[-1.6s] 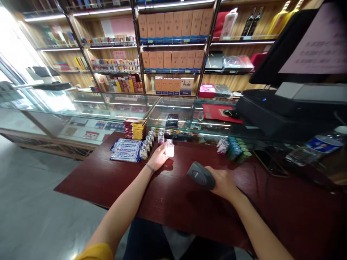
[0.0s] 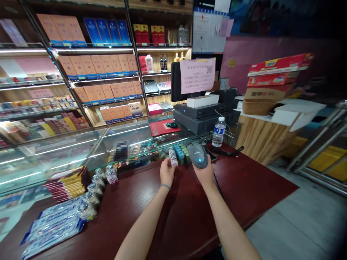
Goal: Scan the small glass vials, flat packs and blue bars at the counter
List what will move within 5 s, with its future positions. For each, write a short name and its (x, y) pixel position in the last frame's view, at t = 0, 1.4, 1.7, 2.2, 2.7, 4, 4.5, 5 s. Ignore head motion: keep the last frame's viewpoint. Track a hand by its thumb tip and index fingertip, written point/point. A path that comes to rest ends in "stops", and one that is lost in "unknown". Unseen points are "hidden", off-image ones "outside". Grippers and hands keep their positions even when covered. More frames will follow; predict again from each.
gray handheld barcode scanner: (198, 155) (186, 159) (173, 167) (167, 175) (161, 189) (165, 185) (189, 160) (203, 155)
small vial with pink label: (112, 176) (112, 176) (111, 178) (112, 175) (125, 179) (119, 180) (140, 173) (177, 168)
left hand: (176, 165)/(173, 158) (125, 176)/(117, 174) (118, 179)/(105, 173) (117, 178)/(111, 172) (120, 178)/(123, 172) (116, 177)/(117, 174) (140, 174)/(137, 164) (180, 170)/(176, 164)
right hand: (194, 160)/(201, 154) (181, 164)/(188, 159) (171, 173)/(175, 164) (168, 179)/(168, 170) (167, 190)/(161, 180) (170, 187)/(165, 178) (186, 165)/(192, 158) (198, 160)/(206, 155)

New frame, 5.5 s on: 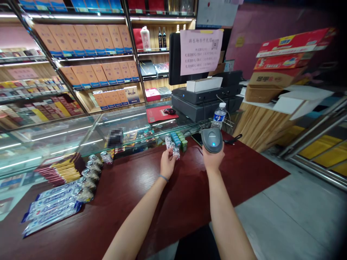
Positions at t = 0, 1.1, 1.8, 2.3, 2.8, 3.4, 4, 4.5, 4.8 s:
gray handheld barcode scanner: (212, 140) (176, 149) (148, 176) (153, 174) (152, 182) (164, 162) (194, 142) (208, 139) (208, 139)
small vial with pink label: (107, 158) (106, 159) (108, 158) (119, 161) (121, 163) (119, 163) (161, 155) (179, 160) (179, 160)
left hand: (178, 156)/(173, 149) (112, 161)/(100, 155) (112, 162)/(106, 156) (114, 162)/(114, 152) (117, 162)/(118, 152) (118, 162)/(120, 156) (164, 157)/(161, 150) (183, 163)/(177, 157) (182, 165)/(177, 157)
right hand: (203, 144)/(213, 140) (169, 156)/(177, 147) (154, 178)/(149, 171) (158, 176)/(154, 167) (159, 184)/(153, 178) (168, 166)/(165, 158) (190, 148)/(197, 142) (201, 145)/(210, 140) (201, 145)/(210, 140)

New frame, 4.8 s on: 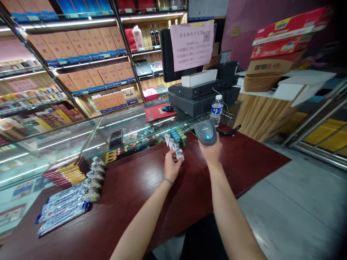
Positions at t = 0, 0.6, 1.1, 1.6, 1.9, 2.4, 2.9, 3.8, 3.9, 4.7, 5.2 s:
gray handheld barcode scanner: (205, 132) (194, 135) (160, 156) (143, 183) (144, 184) (142, 199) (142, 196) (171, 151) (176, 146) (190, 137) (187, 140)
small vial with yellow label: (92, 195) (92, 195) (92, 195) (88, 196) (86, 196) (105, 192) (104, 191) (146, 143) (150, 141) (161, 138) (161, 141)
left hand: (183, 159)/(177, 153) (136, 165)/(129, 160) (93, 190)/(71, 188) (98, 195)/(82, 193) (93, 195)/(78, 191) (101, 197)/(100, 181) (100, 196)/(106, 185) (148, 144)/(145, 141) (154, 142)/(150, 140) (163, 142)/(160, 139) (156, 148)/(150, 142)
right hand: (199, 138)/(208, 133) (185, 141)/(193, 136) (157, 164)/(163, 155) (149, 185)/(145, 178) (150, 186)/(145, 180) (150, 196)/(141, 189) (150, 193)/(143, 187) (173, 154)/(173, 145) (177, 151)/(178, 142) (186, 143)/(192, 136) (182, 146)/(189, 140)

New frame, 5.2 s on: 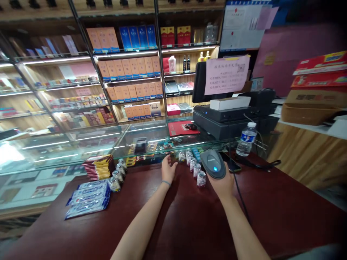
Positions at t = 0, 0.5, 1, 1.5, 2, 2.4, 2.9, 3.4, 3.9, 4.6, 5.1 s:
gray handheld barcode scanner: (213, 164) (194, 171) (174, 187) (170, 193) (171, 192) (164, 203) (165, 205) (165, 201) (174, 194) (211, 166) (217, 164)
small vial with yellow label: (114, 184) (114, 184) (114, 184) (114, 182) (125, 179) (135, 181) (134, 182) (132, 183) (134, 180) (164, 158) (183, 159)
left hand: (176, 163)/(170, 156) (144, 172)/(139, 167) (113, 179)/(109, 176) (120, 186)/(110, 177) (127, 181)/(119, 171) (133, 185)/(135, 175) (133, 185)/(135, 177) (132, 183)/(133, 178) (134, 182)/(134, 176) (167, 162)/(164, 158) (184, 163)/(181, 158)
right hand: (207, 168)/(215, 164) (191, 176)/(196, 168) (177, 190)/(176, 181) (175, 196)/(171, 188) (177, 195)/(172, 186) (174, 203)/(165, 191) (173, 205)/(165, 195) (175, 201)/(167, 192) (179, 193)/(175, 183) (206, 170)/(213, 164) (211, 169)/(218, 164)

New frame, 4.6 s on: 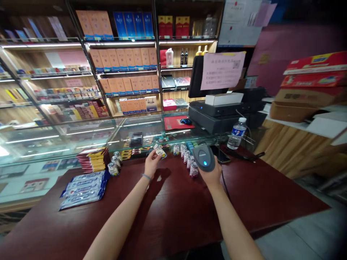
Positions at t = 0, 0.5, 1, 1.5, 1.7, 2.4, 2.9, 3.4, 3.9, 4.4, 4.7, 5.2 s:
gray handheld barcode scanner: (204, 157) (209, 156) (211, 156) (203, 157) (191, 160) (164, 178) (163, 181) (161, 188) (160, 192) (160, 191) (162, 188) (181, 172)
small vial with yellow label: (160, 151) (178, 152) stops
small vial with yellow label: (113, 169) (113, 169) (113, 169) (113, 169) (113, 169) (112, 169) (113, 168) (126, 169) (128, 169) (124, 173) (125, 171) (144, 166)
left hand: (163, 154)/(160, 150) (179, 156)/(176, 151) (179, 157)/(176, 153) (161, 157)/(156, 151) (141, 160)/(136, 156) (118, 171)/(107, 163) (120, 171)/(111, 163) (123, 171)/(125, 164) (125, 172)/(128, 165) (121, 169)/(127, 169) (126, 172)/(127, 167) (146, 171)/(144, 162)
right hand: (199, 161)/(206, 155) (203, 160)/(210, 155) (203, 160)/(213, 154) (198, 161)/(205, 155) (189, 164)/(193, 157) (168, 180)/(166, 173) (168, 183)/(164, 176) (169, 189)/(161, 177) (168, 192)/(161, 184) (168, 191)/(160, 182) (169, 189)/(162, 180) (183, 173)/(183, 163)

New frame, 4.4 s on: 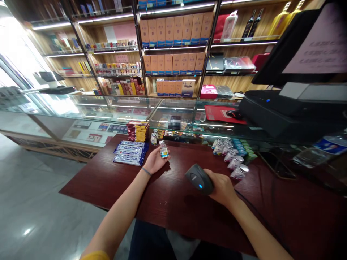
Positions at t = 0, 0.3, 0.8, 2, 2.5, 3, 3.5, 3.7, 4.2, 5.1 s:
gray handheld barcode scanner: (200, 180) (201, 178) (229, 171) (277, 168) (266, 164) (221, 164) (206, 170) (206, 171) (205, 173) (202, 177)
small vial with yellow label: (164, 150) (165, 149) (183, 150) (222, 154) stops
small vial with yellow label: (154, 139) (154, 139) (154, 139) (154, 139) (154, 139) (155, 140) (155, 138) (155, 137) (171, 146) (167, 147)
left hand: (162, 147)/(166, 148) (167, 150)/(167, 146) (185, 156)/(183, 146) (222, 159)/(220, 153) (202, 151)/(198, 144) (160, 144)/(154, 137) (160, 143)/(154, 134) (159, 143)/(155, 136) (169, 143)/(171, 141) (166, 142)/(170, 143)
right hand: (209, 183)/(202, 172) (210, 182)/(203, 170) (231, 173)/(235, 162) (261, 168)/(282, 164) (253, 165)/(271, 162) (221, 167)/(227, 159) (212, 176)/(209, 165) (213, 175)/(209, 166) (212, 178)/(208, 164) (210, 183)/(203, 169)

